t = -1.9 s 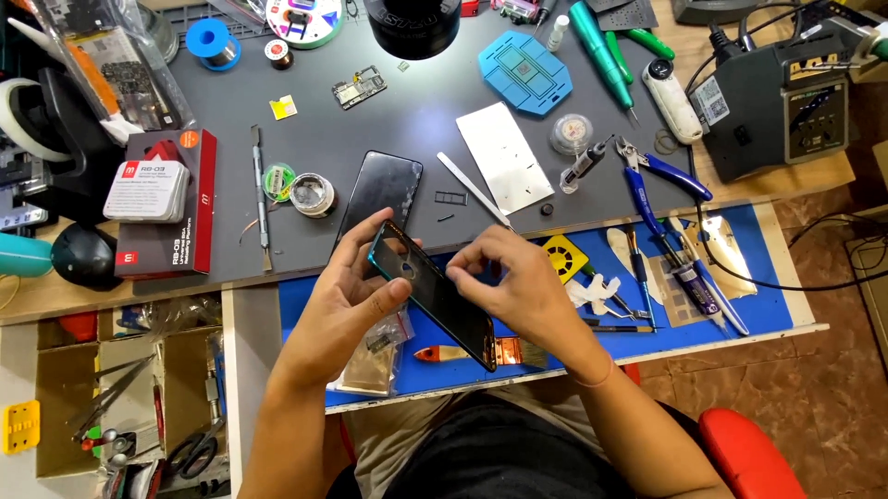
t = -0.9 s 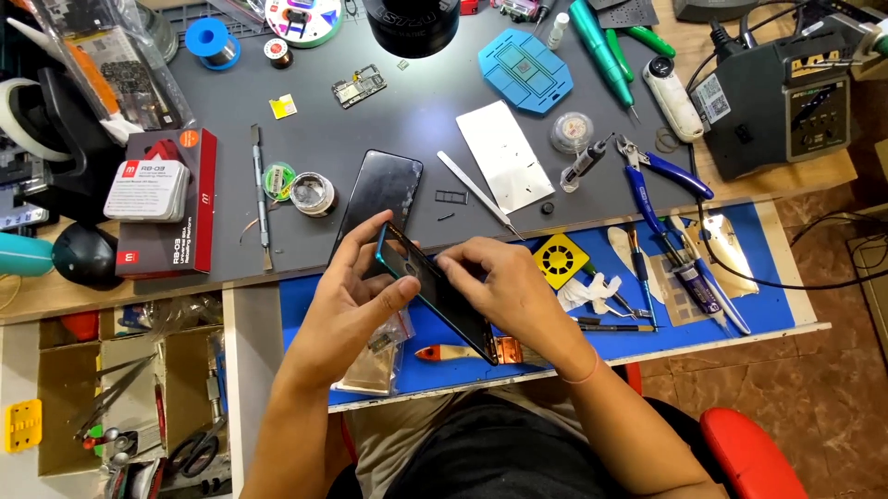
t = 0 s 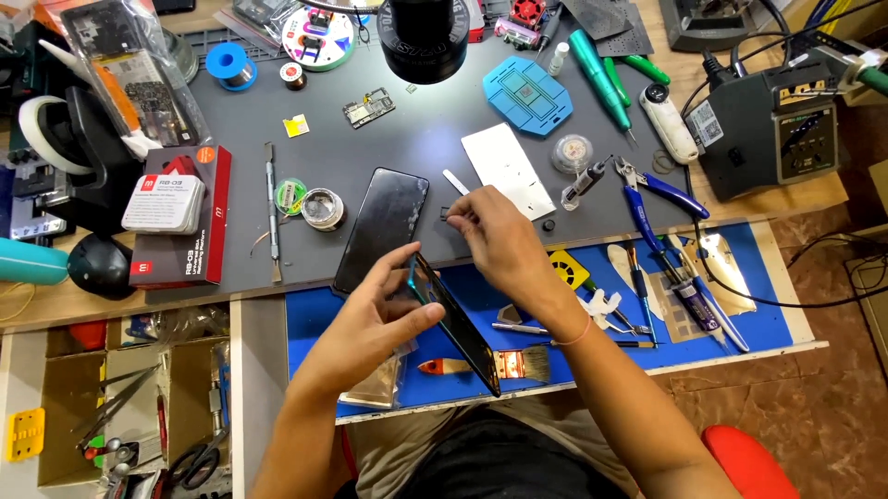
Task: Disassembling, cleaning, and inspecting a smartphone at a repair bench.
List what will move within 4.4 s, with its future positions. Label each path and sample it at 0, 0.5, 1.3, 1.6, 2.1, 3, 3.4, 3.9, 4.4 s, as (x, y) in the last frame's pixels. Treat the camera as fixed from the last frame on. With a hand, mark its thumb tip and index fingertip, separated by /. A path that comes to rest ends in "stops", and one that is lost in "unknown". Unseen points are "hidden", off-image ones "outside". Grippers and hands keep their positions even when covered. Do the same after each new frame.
black phone back cover with teal edge: (455, 323) (461, 312) (462, 324) (487, 321) stops
wooden paintbrush with red tip: (481, 365) (481, 365) (481, 365) (481, 365) (481, 365) (507, 347) (606, 296) (558, 277) (515, 254)
tiny black side-button strip: (447, 216) (459, 202) (474, 251) (497, 281) (485, 299) (442, 280) (452, 281) (446, 279) hidden
left hand: (438, 318)/(415, 245) (467, 300)/(429, 241) (422, 329)/(418, 276) (417, 330)/(415, 307) (479, 308)/(480, 300) (434, 285)/(447, 292) (444, 285)/(459, 286) (439, 282)/(449, 280) (398, 220)/(408, 219)
right hand: (452, 218)/(452, 216) (467, 213)/(476, 189) (486, 262)/(490, 227) (502, 294)/(501, 258) (484, 317)/(491, 296) (505, 354)/(500, 346) (544, 306)/(576, 279) (490, 281)/(491, 257) (465, 281)/(463, 265)

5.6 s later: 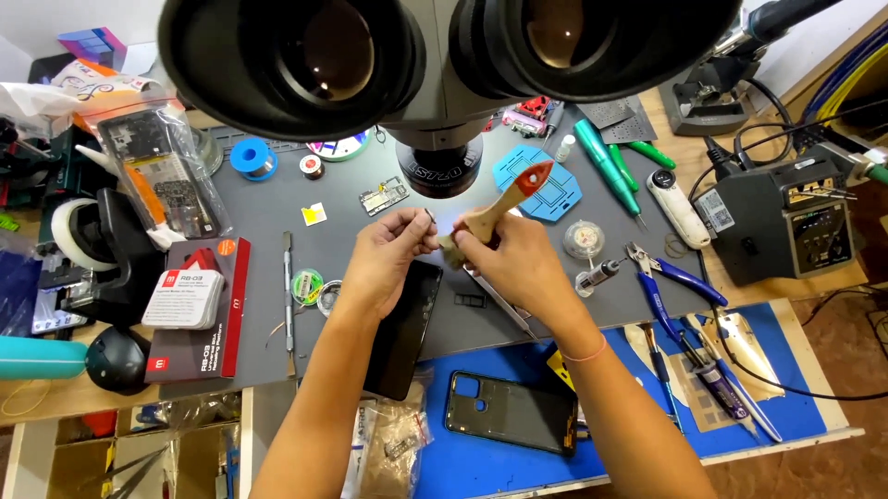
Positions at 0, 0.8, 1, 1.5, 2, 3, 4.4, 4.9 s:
wooden paintbrush with red tip: (495, 211) (543, 222) (501, 218) (531, 352) (637, 397) (652, 429) stops
tiny black side-button strip: (429, 216) (435, 220) (434, 222) (417, 212) (441, 215) (465, 259) stops
left hand: (424, 216)/(431, 218) (431, 221)/(439, 224) (428, 222)/(435, 224) (414, 217)/(420, 217) (437, 222)/(439, 213) (446, 261)/(455, 247) stops
right hand: (461, 231)/(463, 233) (491, 223)/(486, 202) (467, 241)/(465, 230) (526, 353)/(510, 346) (644, 421)/(649, 396) (482, 267)/(476, 250) (476, 262)/(476, 257) (478, 265)/(479, 258)

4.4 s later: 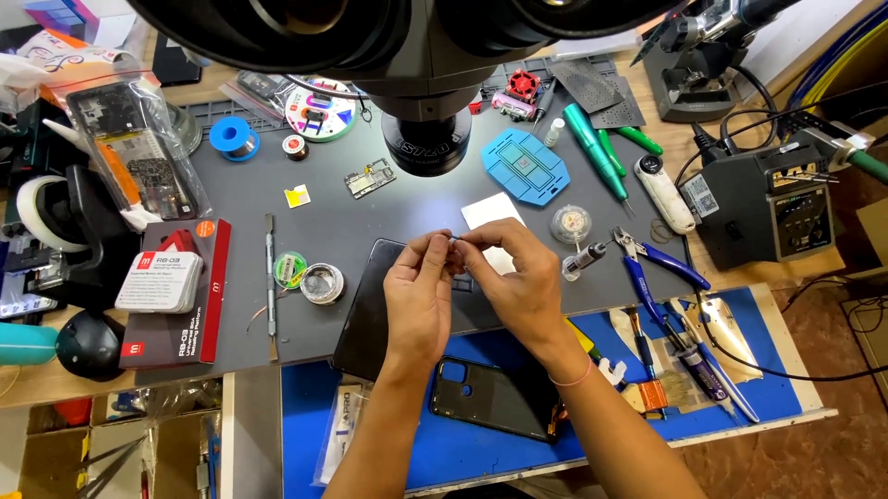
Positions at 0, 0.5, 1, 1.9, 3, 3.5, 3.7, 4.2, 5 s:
small syringe with needle tip: (584, 259) (584, 259) (584, 259) (584, 259) (584, 259) (584, 259) (586, 255) (596, 293) (577, 287)
tiny black side-button strip: (452, 238) (448, 238) (446, 213) (431, 183) (452, 311) (460, 322) stops
left hand: (435, 241)/(446, 231) (435, 241)/(447, 232) (434, 215)/(441, 210) (424, 180)/(430, 171) (384, 247)/(377, 232) (377, 304)/(373, 287) (413, 321)/(409, 301) (433, 334)/(434, 314) (446, 335)/(450, 316)
right hand: (461, 243)/(462, 238) (464, 247)/(465, 239) (454, 216)/(456, 213) (440, 186)/(445, 182) (462, 317)/(464, 312) (578, 295)/(609, 295) (562, 266)/(605, 255) (597, 305)/(591, 282) (583, 285)/(575, 280)

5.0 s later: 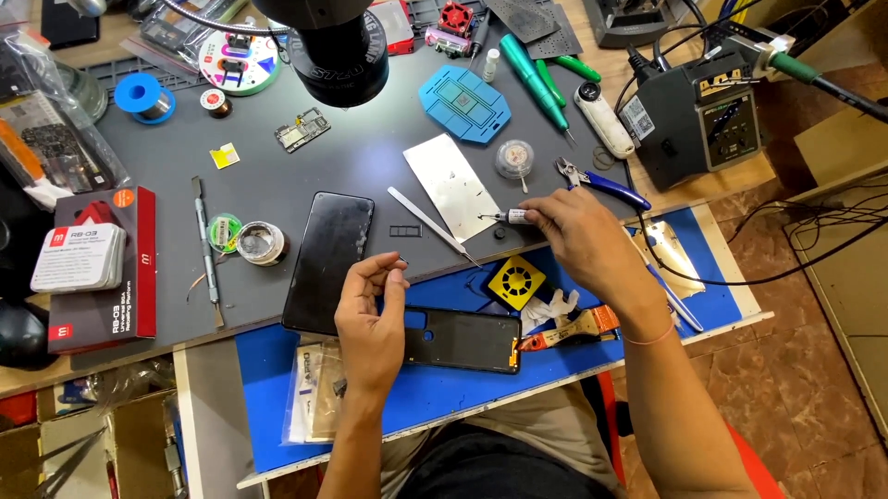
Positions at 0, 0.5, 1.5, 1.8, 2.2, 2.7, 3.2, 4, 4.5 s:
small syringe with needle tip: (523, 216) (522, 220) (524, 220) (527, 220) (532, 220) (537, 190) (534, 200) stops
left hand: (394, 275)/(397, 256) (393, 276)/(398, 257) (394, 276)/(397, 257) (393, 276)/(398, 257) (394, 276)/(397, 257) (394, 275)/(398, 260) (490, 245)/(489, 235) (405, 268)/(408, 248) (341, 266)/(345, 259)
right hand: (528, 213)/(521, 211) (531, 223)/(519, 212) (534, 216)/(522, 213) (540, 214)/(523, 211) (535, 223)/(520, 210) (535, 202)/(535, 168) (524, 216)/(539, 186) (538, 221)/(567, 176) (551, 245)/(539, 258)

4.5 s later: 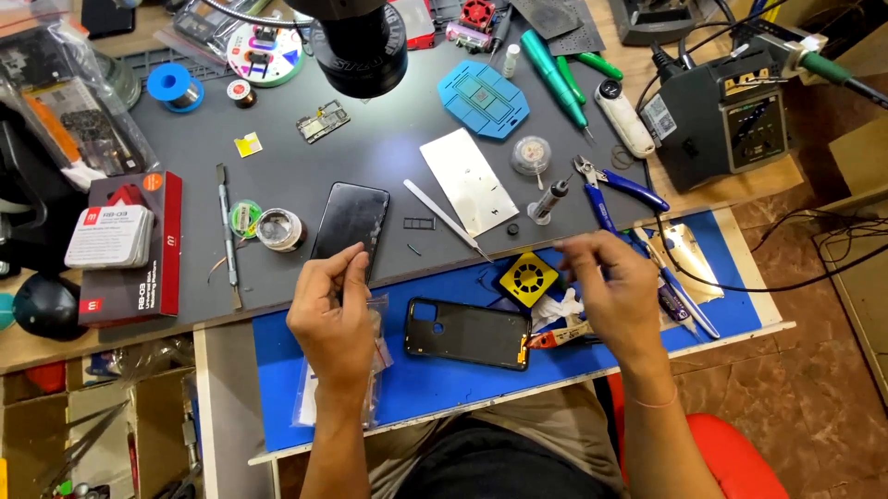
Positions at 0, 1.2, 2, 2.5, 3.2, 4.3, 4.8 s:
black phone back cover with teal edge: (468, 334) (468, 334) (468, 334) (468, 334) (468, 334) (451, 339) (449, 338)
tiny black side-button strip: (413, 249) (442, 269) (434, 270) (421, 278) (496, 289) hidden hidden
left hand: (355, 254)/(360, 248) (417, 281)/(427, 262) (412, 286)/(423, 267) (406, 279)/(422, 271) (449, 329)/(439, 275) (431, 370)/(422, 285) (433, 369)/(420, 281)
right hand: (566, 242)/(553, 255) (460, 268)/(448, 260) (450, 253)/(436, 250) (431, 290)/(420, 281) (503, 295)/(499, 290) (459, 319)/(458, 316) (445, 316)/(453, 315)

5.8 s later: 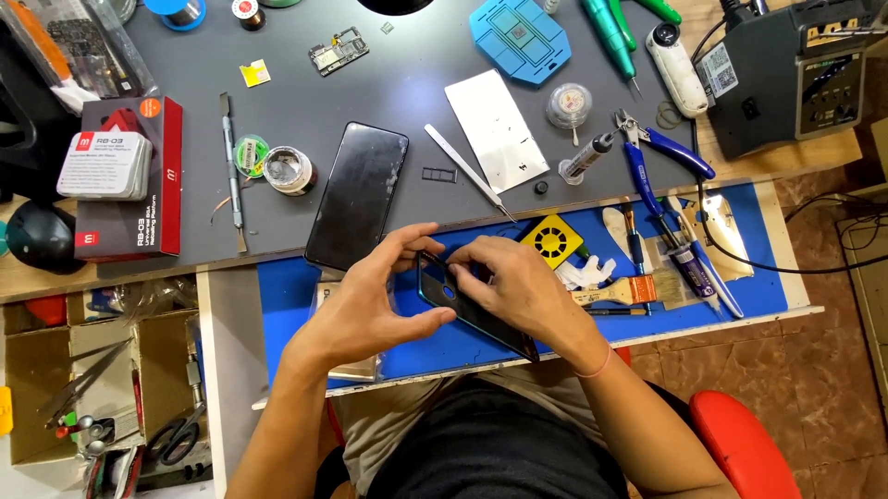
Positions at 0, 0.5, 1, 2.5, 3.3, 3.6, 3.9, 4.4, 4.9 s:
black phone back cover with teal edge: (476, 308) (462, 316) (454, 314) (257, 298) (213, 324) (290, 322) (345, 327) (408, 319) (415, 311)
black smartphone body: (357, 197) (357, 197) (357, 197) (357, 197) (434, 240) (482, 275) (500, 270) (468, 279) (438, 294)
left hand: (450, 323)/(437, 225) (432, 324)/(419, 217) (417, 314)/(404, 209) (155, 271)/(204, 184) (108, 272)/(189, 191) (224, 261)/(259, 198) (295, 274)/(315, 203) (373, 289)/(378, 219) (398, 295)/(395, 221)
right hand: (454, 267)/(450, 266) (453, 264)/(444, 262) (456, 278)/(445, 267) (388, 264)/(402, 252) (466, 276)/(459, 238) (499, 270)/(459, 260) (527, 273)/(452, 257) (482, 308)/(495, 324) (457, 312)/(435, 265)

